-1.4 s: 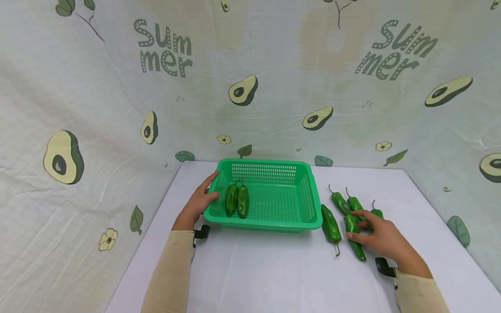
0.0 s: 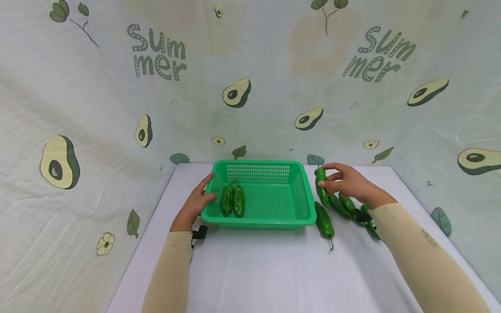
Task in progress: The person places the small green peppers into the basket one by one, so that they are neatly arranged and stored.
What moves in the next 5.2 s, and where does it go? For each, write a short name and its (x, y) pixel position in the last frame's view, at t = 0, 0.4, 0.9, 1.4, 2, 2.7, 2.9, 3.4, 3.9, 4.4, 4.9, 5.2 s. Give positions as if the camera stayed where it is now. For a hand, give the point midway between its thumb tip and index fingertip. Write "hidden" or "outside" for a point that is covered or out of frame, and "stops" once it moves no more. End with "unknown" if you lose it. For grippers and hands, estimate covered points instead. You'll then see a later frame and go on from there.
slender green pepper: (322, 187) (300, 179) (278, 179) (260, 183) (249, 190) (248, 194) (249, 196) stops
right hand: (324, 177) (302, 169) (279, 170) (261, 175) (249, 182) (248, 187) (249, 189) (249, 193) stops

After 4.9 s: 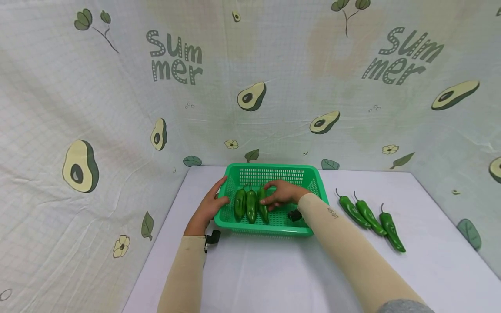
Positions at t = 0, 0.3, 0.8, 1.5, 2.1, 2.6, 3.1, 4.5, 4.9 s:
right hand: (263, 198) (263, 198) (263, 199) (268, 198) (290, 190) (324, 196) (344, 215) (344, 223) (343, 224)

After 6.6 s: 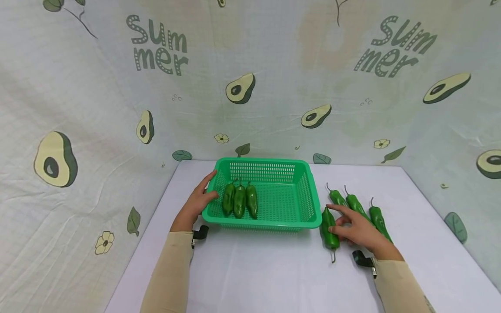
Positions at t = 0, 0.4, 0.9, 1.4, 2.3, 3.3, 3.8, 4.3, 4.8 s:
plump green pepper: (330, 230) (329, 229) (329, 228) (329, 226) (329, 226) (331, 224) (336, 216) (333, 204) (319, 189)
right hand: (332, 221) (332, 220) (332, 218) (332, 216) (332, 216) (335, 213) (339, 206) (335, 193) (319, 179)

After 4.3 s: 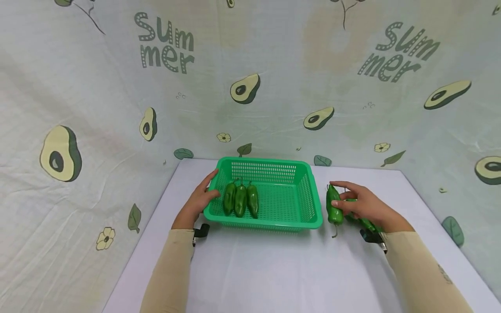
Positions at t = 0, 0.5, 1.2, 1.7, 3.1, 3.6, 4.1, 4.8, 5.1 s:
plump green pepper: (334, 205) (320, 190) (283, 181) (258, 179) (261, 192) (262, 196) (261, 198) stops
right hand: (336, 195) (321, 180) (281, 171) (256, 170) (259, 185) (261, 188) stops

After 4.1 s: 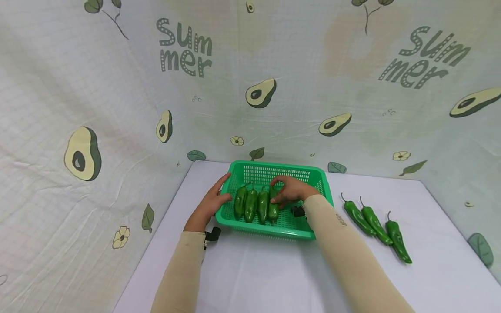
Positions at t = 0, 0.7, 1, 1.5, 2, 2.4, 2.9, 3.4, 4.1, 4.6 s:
right hand: (272, 196) (273, 197) (273, 197) (274, 195) (277, 192) (288, 186) (318, 186) (360, 208) (401, 227) (406, 229)

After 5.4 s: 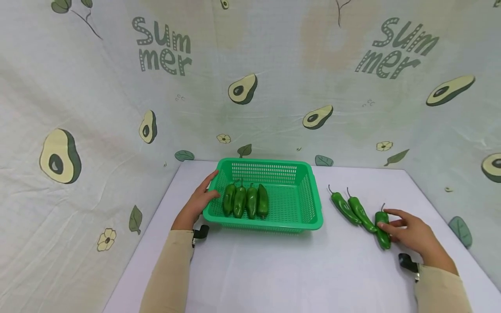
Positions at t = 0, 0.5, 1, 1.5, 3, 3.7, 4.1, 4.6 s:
dark green pepper: (382, 230) (381, 229) (380, 229) (381, 229) (381, 226) (387, 224) (379, 215) (350, 197)
right hand: (390, 220) (389, 221) (387, 220) (387, 220) (389, 217) (395, 214) (382, 207) (352, 188)

